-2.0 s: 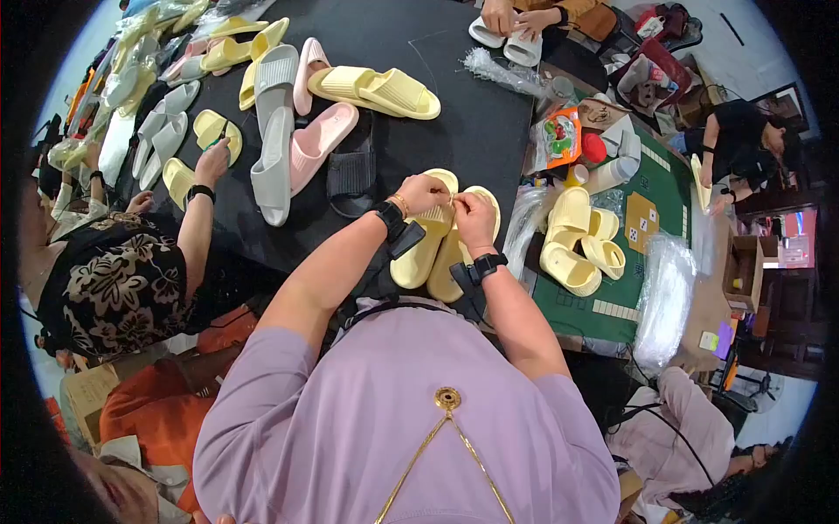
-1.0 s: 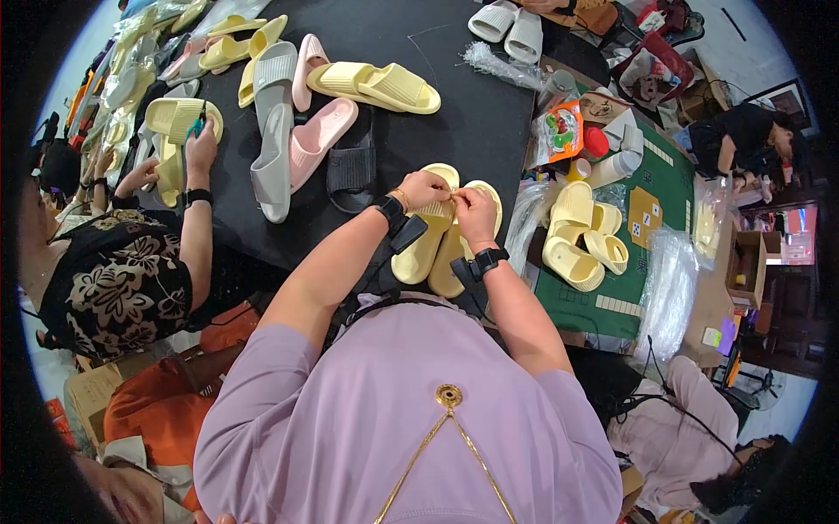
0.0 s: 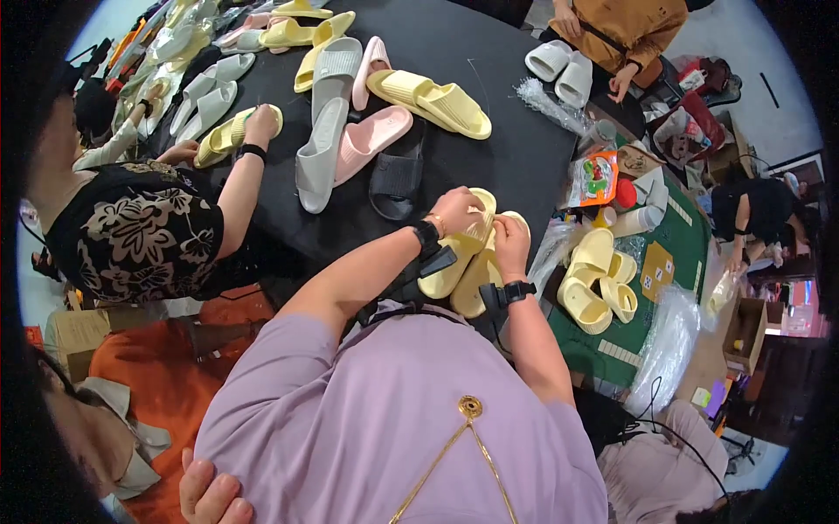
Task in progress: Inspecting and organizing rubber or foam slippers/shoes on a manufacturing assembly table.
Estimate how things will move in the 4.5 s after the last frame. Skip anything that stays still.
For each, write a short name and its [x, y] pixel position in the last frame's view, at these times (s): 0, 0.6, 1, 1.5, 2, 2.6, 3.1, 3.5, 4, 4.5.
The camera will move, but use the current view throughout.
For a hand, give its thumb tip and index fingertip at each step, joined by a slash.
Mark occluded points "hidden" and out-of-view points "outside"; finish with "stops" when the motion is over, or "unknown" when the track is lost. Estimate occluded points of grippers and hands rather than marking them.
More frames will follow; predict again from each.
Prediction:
yellow slipper: [456, 246] [466, 242] [506, 262] [591, 266] stops
yellow slipper: [488, 266] [498, 267] [550, 282] [622, 286] [615, 310] stops
pink slipper: [370, 141] [384, 135] [359, 142] [403, 137] [478, 240] [473, 241] [473, 241] [473, 241] [473, 241] [477, 235]
pink slipper: [370, 69] [370, 69] [370, 69] [370, 69] [370, 69] [370, 69] [370, 69] [386, 59] [379, 59] [423, 54]
left hand: [476, 215]/[479, 210] [407, 165]/[405, 146] [338, 160]/[346, 150] [417, 161]/[409, 145] [483, 225]/[475, 223] [380, 108]/[376, 94] [372, 83]/[360, 72] [379, 80]/[354, 88] [364, 76]/[348, 75] [384, 92]/[381, 86]
right hand: [497, 224]/[496, 219] [515, 263]/[525, 237] [584, 281]/[599, 261] [641, 288]/[658, 289] [535, 250]/[532, 245] [509, 269]/[515, 256] [506, 271]/[512, 256] [497, 269]/[507, 257] [491, 265]/[502, 253] [494, 251]/[521, 241]

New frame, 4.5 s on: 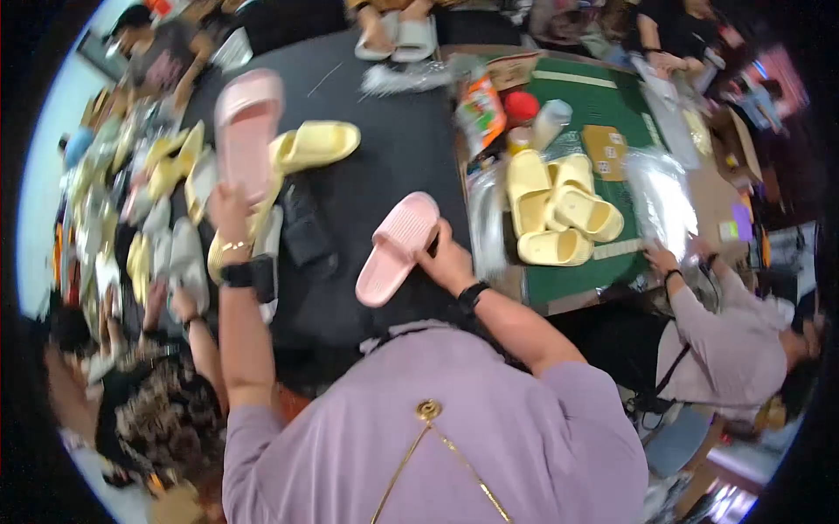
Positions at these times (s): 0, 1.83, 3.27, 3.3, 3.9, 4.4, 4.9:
pink slipper: [397, 248] [424, 258] stops
pink slipper: [248, 135] [390, 257] [383, 259] stops
thin clear plastic tie: hidden hidden [434, 264] [428, 267] [419, 286] [424, 287] [428, 291]
left hand: [244, 187]/[239, 183] [379, 258]/[380, 254] [377, 288]/[379, 283] [381, 292]/[383, 287] [408, 305]/[406, 305] [412, 292]/[413, 288] [420, 304]/[419, 303]
right hand: [421, 252]/[442, 226] [518, 239]/[524, 237] [445, 265]/[443, 259] [441, 270]/[438, 265] [436, 280]/[430, 273] [436, 288]/[435, 284] [442, 291]/[439, 287]

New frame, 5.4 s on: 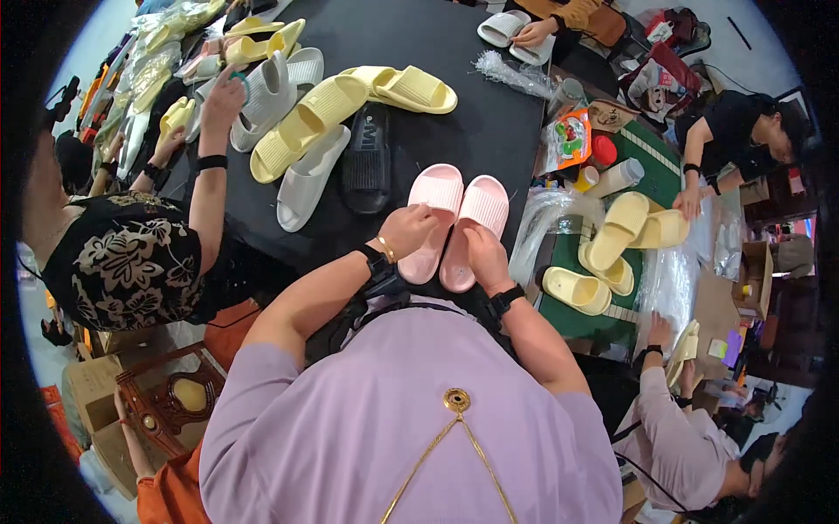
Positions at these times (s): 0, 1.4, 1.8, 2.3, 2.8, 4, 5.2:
pink slipper: [475, 231] [466, 244] [465, 244] [465, 244] [466, 244] [466, 245] [504, 236]
pink slipper: [430, 221] [420, 234] [421, 234] [421, 234] [421, 234] [421, 234] [456, 222]
yellow ribbed slipper: [287, 143] [287, 143] [287, 143] [287, 143] [287, 143] [287, 143] [307, 126]
yellow ribbed slipper: [333, 102] [333, 102] [333, 102] [333, 102] [333, 102] [333, 102] [362, 120]
thin clear plastic tie: [451, 223] [459, 196] [459, 196] [458, 197] [458, 199] [460, 202] hidden
left hand: [427, 226]/[432, 224] [450, 196]/[452, 194] [453, 198]/[453, 197] [454, 201]/[453, 199] [454, 204]/[451, 203] [454, 204]/[452, 204] [306, 131]/[270, 124]
right hand: [470, 241]/[467, 233] [468, 202]/[467, 200] [468, 203]/[468, 204] [467, 203]/[467, 204] [466, 203]/[467, 203] [466, 203]/[465, 200] [492, 228]/[493, 242]

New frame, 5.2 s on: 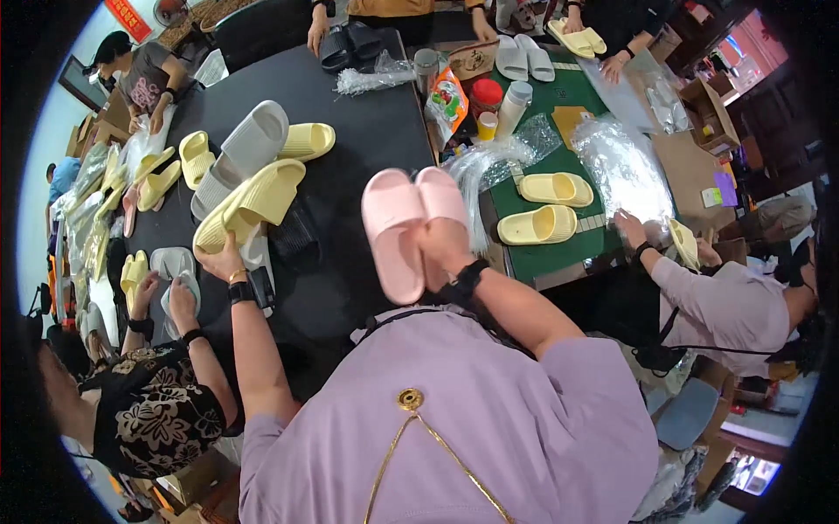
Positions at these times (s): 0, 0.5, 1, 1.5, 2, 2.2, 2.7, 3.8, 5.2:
pink slipper: [443, 223] [536, 199] stops
pink slipper: [396, 233] [520, 167] stops
yellow ribbed slipper: [229, 221] [314, 212] [361, 216] [414, 264] [403, 254] [396, 250] [399, 233] [357, 231] [371, 236]
yellow ribbed slipper: [270, 191] [384, 224] [412, 261] [381, 215] [408, 204] [414, 192] [444, 182] [399, 223] [416, 227]
left hand: [230, 227]/[200, 236] [315, 225]/[278, 205] [359, 234]/[330, 198] [402, 254]/[390, 249] [397, 266]/[391, 227] [387, 266]/[385, 221] [375, 265]/[370, 253] [363, 245]/[341, 222] [362, 236]/[347, 211]
right hand: [424, 224]/[434, 234] [487, 194]/[486, 192] [410, 269]/[417, 238] [426, 249]/[414, 252] [431, 199]/[407, 214] [453, 186]/[423, 197] [483, 173]/[461, 175] [421, 233]/[424, 203] [445, 207]/[446, 209]

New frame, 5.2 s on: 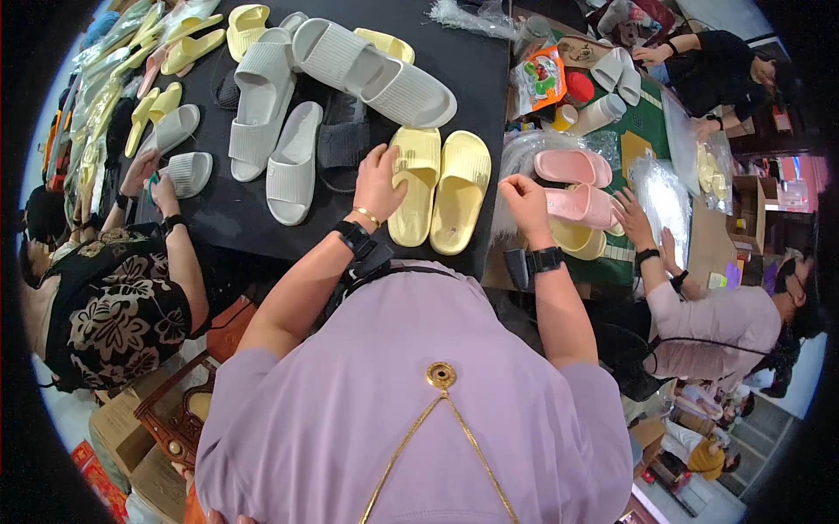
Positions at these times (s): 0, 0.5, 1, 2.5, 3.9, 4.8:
thin clear plastic tie: [503, 183] [534, 170] [530, 167] [440, 185] [434, 189] [447, 143]
left hand: [402, 182]/[396, 149] [411, 196]/[413, 162] [426, 182]/[426, 160] [412, 181]/[424, 190] [413, 193]/[400, 205] [398, 132]/[389, 134]
right hand: [503, 184]/[502, 186] [533, 169]/[529, 172] [533, 168]/[530, 169] [470, 205]/[466, 186] [457, 207]/[456, 201] [493, 149]/[500, 153]

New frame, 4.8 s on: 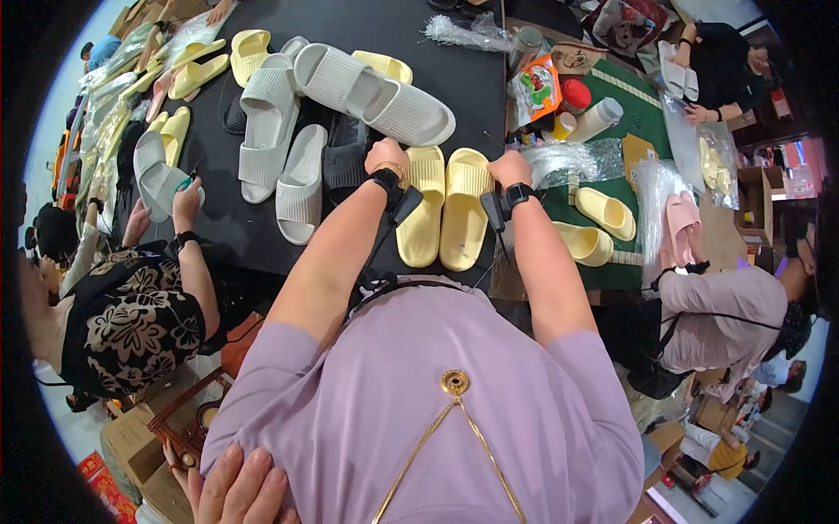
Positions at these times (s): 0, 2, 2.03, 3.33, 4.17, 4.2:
left hand: [400, 152]/[392, 153] [441, 174]/[441, 167] [441, 174]/[441, 167] [448, 176]/[443, 177] stops
right hand: [493, 163]/[501, 166] [450, 171]/[452, 164] [450, 171]/[452, 164] [457, 173]/[454, 160] [453, 175]/[459, 168] [453, 174]/[459, 167]

